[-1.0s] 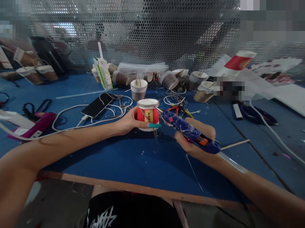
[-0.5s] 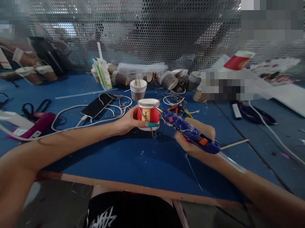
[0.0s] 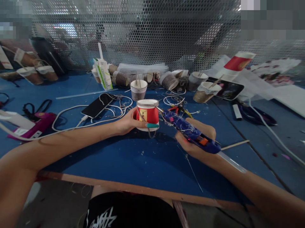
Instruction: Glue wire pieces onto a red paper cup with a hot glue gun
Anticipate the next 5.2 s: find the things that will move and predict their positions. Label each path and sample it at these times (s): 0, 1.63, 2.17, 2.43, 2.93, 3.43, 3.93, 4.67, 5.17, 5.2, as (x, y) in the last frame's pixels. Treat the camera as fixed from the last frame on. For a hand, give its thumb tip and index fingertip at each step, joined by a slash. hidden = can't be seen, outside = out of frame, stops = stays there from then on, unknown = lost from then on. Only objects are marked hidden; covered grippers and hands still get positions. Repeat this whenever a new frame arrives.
blue hot glue gun: (190, 132) (170, 121) stops
piece of brown twine: (152, 134) (157, 126) hidden hidden hidden hidden hidden hidden hidden hidden
left hand: (151, 127)/(153, 111) (151, 122)/(153, 107) (151, 131)/(153, 111) (152, 131)/(155, 109) (153, 133)/(154, 111) (154, 134)/(154, 108) (156, 134)/(153, 109) (154, 132)/(153, 109) (152, 124)/(152, 110) (152, 123)/(151, 109)
right hand: (177, 129)/(189, 137) (184, 117)/(167, 121) (184, 125)/(177, 138) (191, 118)/(180, 132) (181, 128)/(175, 133) (176, 131)/(169, 133) (169, 140)/(166, 140) (170, 132)/(169, 137) (178, 126)/(159, 125) (181, 125)/(160, 121)

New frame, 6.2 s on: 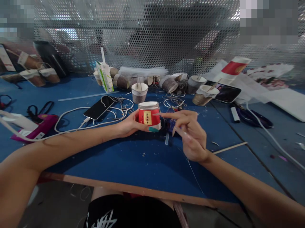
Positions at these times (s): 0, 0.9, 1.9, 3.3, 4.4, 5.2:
red paper cup: (149, 116) (152, 118) (150, 120) (149, 118) (144, 113) (143, 106)
left hand: (151, 130)/(155, 112) (153, 135)/(154, 114) (153, 135)/(157, 117) (152, 130)/(156, 115) (150, 123)/(149, 107) (145, 113)/(147, 104)
right hand: (178, 133)/(174, 134) (168, 137)/(166, 143) (181, 128)/(175, 136) (189, 116)/(181, 129) (172, 119)/(178, 115) (178, 127)/(180, 121)

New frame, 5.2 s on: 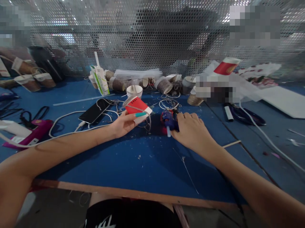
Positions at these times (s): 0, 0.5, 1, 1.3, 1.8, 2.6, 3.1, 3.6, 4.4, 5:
red paper cup: (137, 108) (140, 112) (144, 117) (143, 117) (143, 117) (143, 117) (144, 117) (144, 118) (143, 117) (142, 116)
blue hot glue gun: (168, 120) (182, 109) (181, 121) (182, 127) (173, 132) (172, 133) (171, 133) (173, 134) (176, 133) (178, 133)
piece of brown twine: (149, 123) (150, 126) (152, 127) (154, 128) (152, 135) (150, 133) (151, 134) (152, 134) (151, 131) (149, 129)
left hand: (139, 115)/(141, 105) (141, 118)/(144, 111) (148, 127)/(148, 115) (149, 124)/(147, 111) (149, 125)/(145, 111) (149, 126)/(145, 112) (149, 126)/(145, 113) (150, 127)/(145, 112) (148, 125)/(145, 110) (148, 128)/(147, 113)
right hand: (172, 127)/(175, 121) (177, 115)/(176, 112) (170, 121)/(172, 120) (169, 127)/(171, 127) (166, 134)/(164, 132) (166, 132)/(171, 137) (165, 132)/(171, 137) (168, 132)/(175, 138) (169, 132)/(178, 138) (171, 131)/(183, 139)

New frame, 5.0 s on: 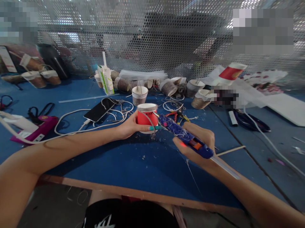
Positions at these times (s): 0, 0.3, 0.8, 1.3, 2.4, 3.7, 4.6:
red paper cup: (148, 117) (147, 118) (148, 118) (148, 118) (148, 119) (147, 117) (144, 111)
blue hot glue gun: (185, 136) (186, 136) (187, 136) (188, 136) (188, 135) (186, 123) (174, 127)
piece of brown twine: (154, 130) (153, 130) (151, 130) (149, 130) (143, 130) stops
left hand: (154, 130)/(152, 114) (154, 131)/(152, 116) (153, 132)/(154, 116) (153, 132)/(153, 117) (151, 134)/(153, 116) (149, 126)/(149, 113) (151, 121)/(143, 104)
right hand: (177, 134)/(190, 142) (177, 134)/(191, 143) (177, 135)/(192, 143) (178, 135)/(193, 143) (178, 134)/(194, 144) (181, 126)/(194, 133) (164, 148)/(158, 142)

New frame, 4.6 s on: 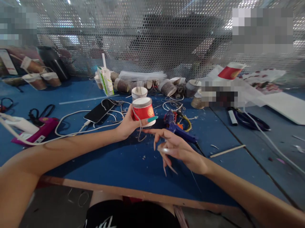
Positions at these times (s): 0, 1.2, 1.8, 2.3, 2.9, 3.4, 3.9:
red paper cup: (144, 111) (146, 114) (147, 115) (140, 109) (144, 113) (148, 117) (148, 116)
piece of brown twine: (141, 130) (174, 123) (171, 130) (144, 125) hidden hidden hidden
left hand: (151, 121)/(143, 104) (154, 123)/(144, 111) (155, 125)/(145, 112) (146, 114)/(140, 105) (153, 122)/(145, 110) (155, 129)/(148, 111) (156, 128)/(144, 113)
right hand: (164, 147)/(158, 142) (196, 113)/(198, 118) (192, 119)/(191, 133) unknown

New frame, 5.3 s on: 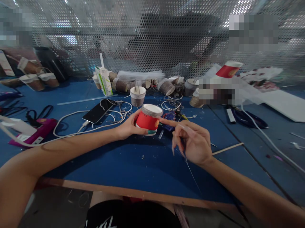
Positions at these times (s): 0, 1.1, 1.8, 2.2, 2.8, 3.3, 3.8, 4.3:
left hand: (151, 133)/(151, 114) (150, 139)/(153, 117) (149, 139)/(155, 119) (150, 140)/(157, 121) (148, 134)/(153, 116) (147, 136)/(155, 117) (150, 131)/(149, 108) (149, 127)/(147, 113)

